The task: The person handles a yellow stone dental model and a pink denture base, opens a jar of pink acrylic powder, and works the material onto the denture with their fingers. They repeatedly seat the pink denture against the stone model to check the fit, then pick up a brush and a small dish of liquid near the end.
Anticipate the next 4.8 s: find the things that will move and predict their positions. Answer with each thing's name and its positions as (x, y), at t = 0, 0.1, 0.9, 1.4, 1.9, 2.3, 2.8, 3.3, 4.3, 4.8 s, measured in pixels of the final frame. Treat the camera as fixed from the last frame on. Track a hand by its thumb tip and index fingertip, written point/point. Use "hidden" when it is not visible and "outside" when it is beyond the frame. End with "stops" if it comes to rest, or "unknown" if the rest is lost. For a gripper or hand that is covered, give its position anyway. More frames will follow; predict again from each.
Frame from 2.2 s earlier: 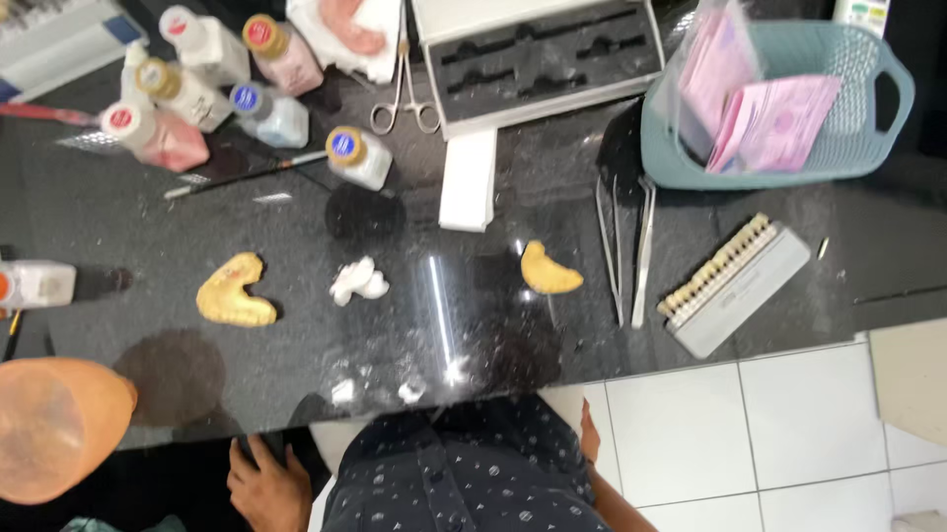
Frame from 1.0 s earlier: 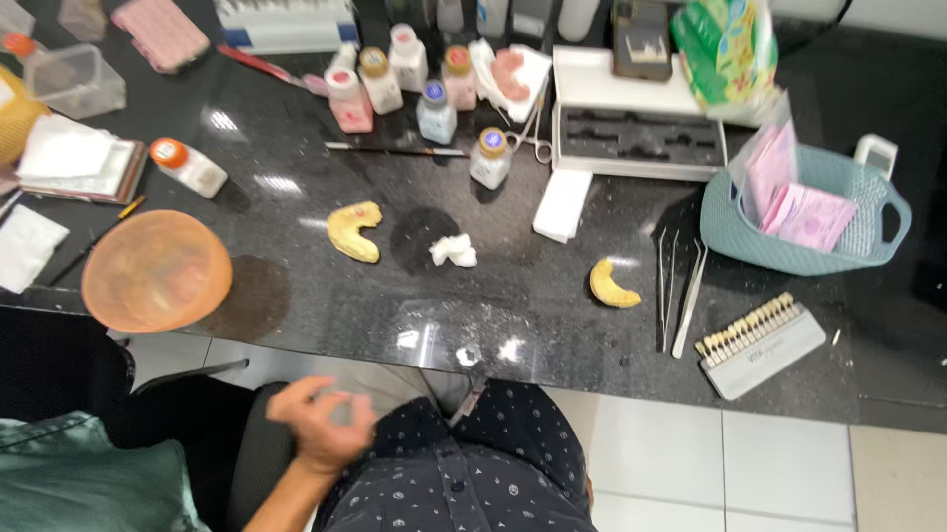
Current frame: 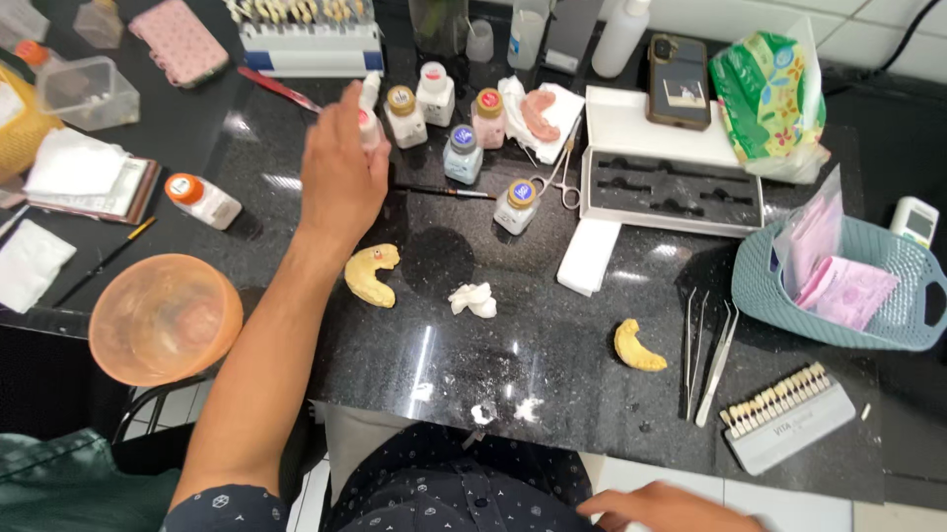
jar of pink powder: (370, 133) (386, 137) (582, 320) (576, 319) (507, 315) (458, 291) (458, 288) (370, 226) (400, 234) (419, 234)
white jar lid: (363, 118) (376, 120) (533, 310) (443, 227) (448, 208) stops
left hand: (387, 148)/(361, 86) (403, 144)/(374, 90) (540, 333)/(546, 278) (462, 230)/(448, 207) (521, 347)/(530, 284) (493, 303)/(472, 247) (492, 303)/(473, 254) (410, 220)/(376, 179) (436, 232)/(406, 193) (456, 239)/(420, 196)
right hand: outside/(577, 506) (639, 518)/(612, 463) (546, 336)/(565, 279) (550, 324)/(569, 276) (511, 366)/(549, 301) (555, 306)/(569, 317) (532, 319)/(547, 319) (601, 272)/(609, 275) unknown

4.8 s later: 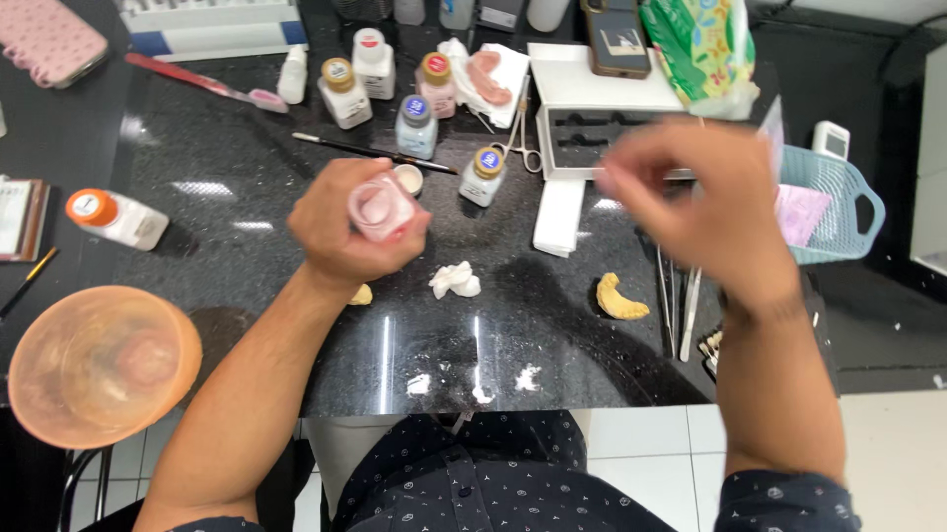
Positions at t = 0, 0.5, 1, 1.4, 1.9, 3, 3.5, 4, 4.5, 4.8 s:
jar of pink powder: (382, 208) (382, 203) (324, 173) (281, 151) (289, 152) (304, 150) (319, 154) (360, 162) (354, 160) (402, 202)
yellow full-arch stone dental model: (361, 294) (361, 294) (361, 294) (361, 294) (361, 263) (418, 231) stops
left hand: (422, 207)/(378, 166) (422, 203)/(380, 157) (361, 159)/(316, 124) (317, 135)/(275, 108) (325, 133)/(276, 103) (344, 135)/(295, 104) (361, 143)/(308, 108) (400, 164)/(357, 126) (393, 161)/(353, 128) (436, 220)/(412, 181)
right hand: (602, 184)/(615, 175) (470, 96)/(485, 70) (494, 90)/(512, 72) (391, 244)/(407, 223) (405, 253)/(395, 240) (438, 246)/(437, 225) (432, 253)/(430, 232) (522, 224)/(563, 233) (595, 209)/(618, 230) (537, 245)/(561, 247)

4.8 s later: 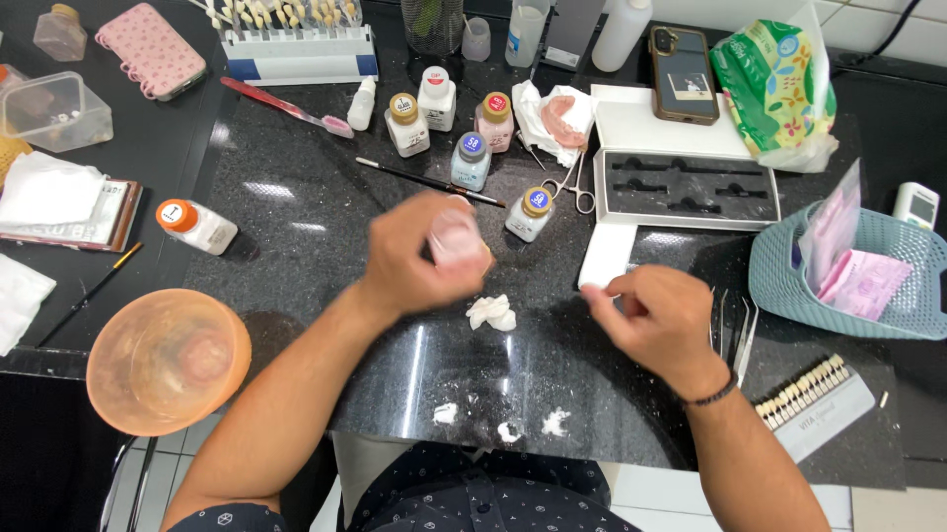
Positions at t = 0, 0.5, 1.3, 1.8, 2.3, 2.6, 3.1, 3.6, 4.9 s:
jar of pink powder: (456, 239) (531, 343) (603, 309) (610, 295) (619, 281) (627, 280) (631, 275) (634, 273) (640, 266)
pink denture base: (561, 120) (561, 120) (561, 120) (563, 126) (584, 93) (518, 33) (432, 185) (423, 155) (479, 197)
left hand: (487, 259)/(468, 221) (538, 400)/(530, 303) (492, 279)/(475, 264) (542, 114)/(551, 111) (579, 97)/(566, 81) (484, 47)/(501, 41) (400, 198)/(424, 186) (409, 182)/(419, 168) (478, 221)/(475, 189)
right hand: (586, 291)/(611, 297) (519, 378)/(536, 305) (566, 330)/(621, 269) (574, 311)/(634, 260) (585, 293)/(645, 245) (589, 292)/(654, 243) (595, 287)/(657, 240) (596, 283)/(659, 238) (601, 275)/(664, 231)

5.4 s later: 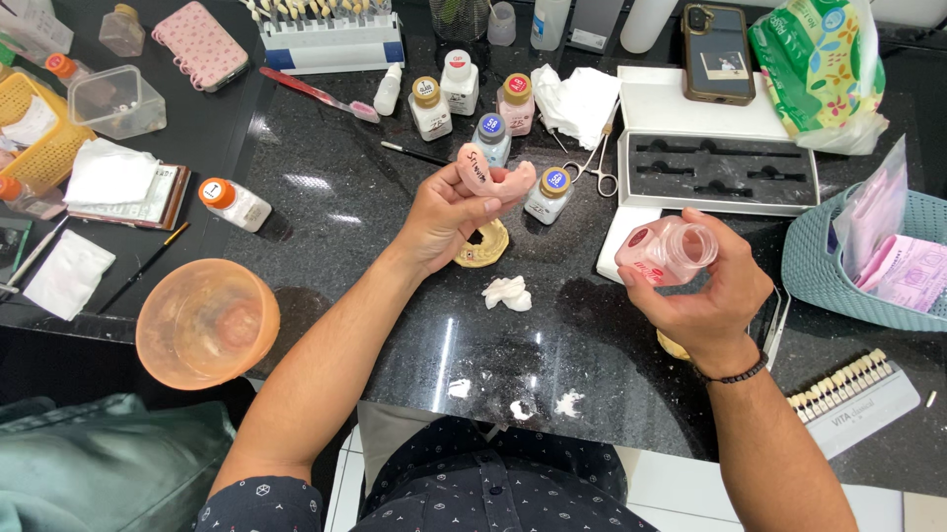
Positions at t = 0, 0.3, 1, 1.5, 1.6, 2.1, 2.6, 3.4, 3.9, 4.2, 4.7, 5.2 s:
jar of pink powder: (664, 251) (664, 251) (663, 252) (662, 254) (662, 254) (662, 254) (662, 254) (666, 256) (593, 242) (587, 235) (595, 224) (595, 224)
pink denture base: (493, 177) (489, 177) (487, 178) (487, 179) (487, 179) (486, 177) (490, 177) (433, 184) (437, 185) (424, 181) (628, 285) (677, 218)
thin black brush with white tip: (425, 157) (425, 157) (425, 157) (425, 157) (425, 157) (425, 157) (425, 157) (425, 157) (454, 163) stops
left hand: (495, 204)/(499, 171) (493, 202)/(495, 171) (492, 204)/(495, 172) (492, 206)/(493, 174) (491, 205)/(493, 173) (491, 204)/(494, 173) (485, 199)/(491, 176) (426, 216)/(422, 185) (436, 211)/(435, 164) (437, 205)/(430, 180) (569, 299)/(575, 262) (475, 286)/(503, 223)
right hand: (625, 261)/(691, 213) (626, 262)/(690, 214) (624, 262)/(688, 215) (624, 268)/(688, 219) (624, 268)/(688, 219) (625, 267)/(689, 220) (624, 266)/(689, 219) (628, 266)/(693, 220) (574, 261)/(602, 212) (581, 253)/(620, 194) (593, 301)/(649, 228) (726, 221)/(660, 187)

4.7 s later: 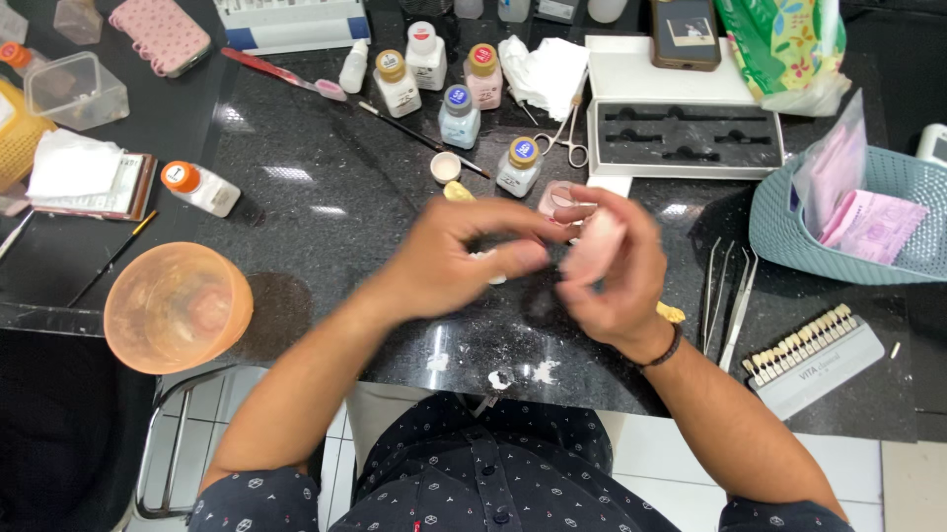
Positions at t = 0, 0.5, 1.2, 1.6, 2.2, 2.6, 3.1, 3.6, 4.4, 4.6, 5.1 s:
yellow full-arch stone dental model: (457, 192) (469, 226) (508, 209) (509, 222) (531, 212) (529, 204) (533, 210) (530, 207) (527, 205) (528, 205) (537, 213)
pink denture base: (593, 247) (642, 182) (557, 236) (569, 228) (585, 237) (563, 238) (565, 249) (564, 239) stops
left hand: (537, 264)/(542, 228) (451, 263)/(475, 198) (523, 204)/(519, 202) (509, 203)/(535, 207) (503, 214)/(535, 181) (520, 238)/(534, 193) (528, 253)/(543, 206) (520, 265)/(534, 202) (521, 266)/(531, 201) (519, 270)/(533, 205) (525, 276)/(533, 217)
right hand: (561, 266)/(610, 188) (689, 181)/(626, 152) (600, 215)/(541, 201) (606, 216)/(557, 195) (568, 272)/(597, 202) (551, 274)/(566, 213) (553, 284)/(584, 227) (554, 279)/(576, 236) (556, 265)/(570, 239) (555, 266)/(568, 244) (570, 268)/(577, 256)

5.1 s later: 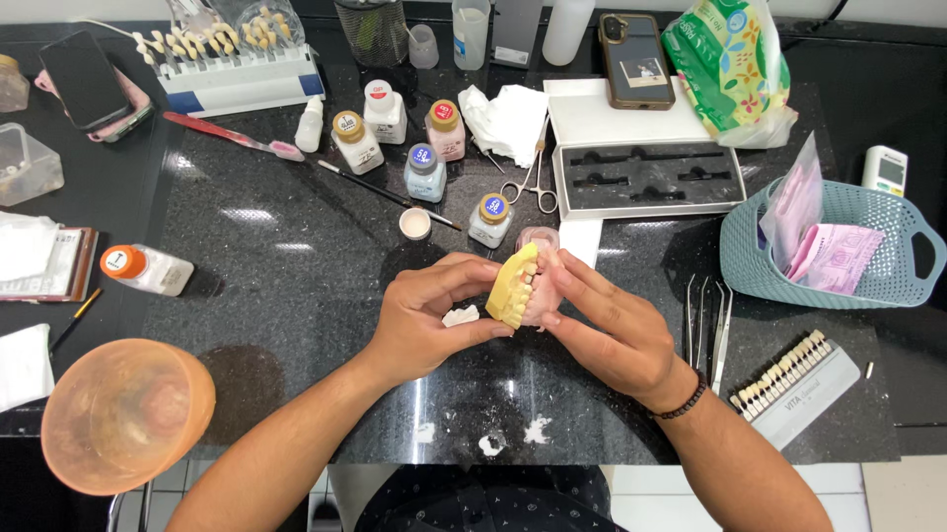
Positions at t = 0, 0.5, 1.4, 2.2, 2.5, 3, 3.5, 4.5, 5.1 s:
yellow full-arch stone dental model: (512, 285) (520, 296) (516, 282) (514, 283) (507, 266) (508, 265) (519, 261) (424, 238) (446, 246)
pink denture base: (543, 290) (552, 305) (520, 308) (519, 305) (513, 295) (518, 289) (533, 291) (527, 304) (532, 294)
left hand: (503, 332)/(506, 272) (509, 341)/(510, 286) (509, 316)/(501, 261) (502, 315)/(513, 260) (512, 322)/(496, 244) (511, 322)/(503, 249) (500, 301)/(507, 248) (423, 222)/(431, 204) (452, 244)/(461, 223)
right hand: (548, 320)/(554, 311) (547, 320)/(570, 314) (520, 325)/(535, 316) (523, 317)/(541, 277) (533, 312)/(546, 273) (525, 325)/(540, 281) (537, 325)/(549, 280) (531, 345)/(516, 297) (526, 333)/(526, 284)

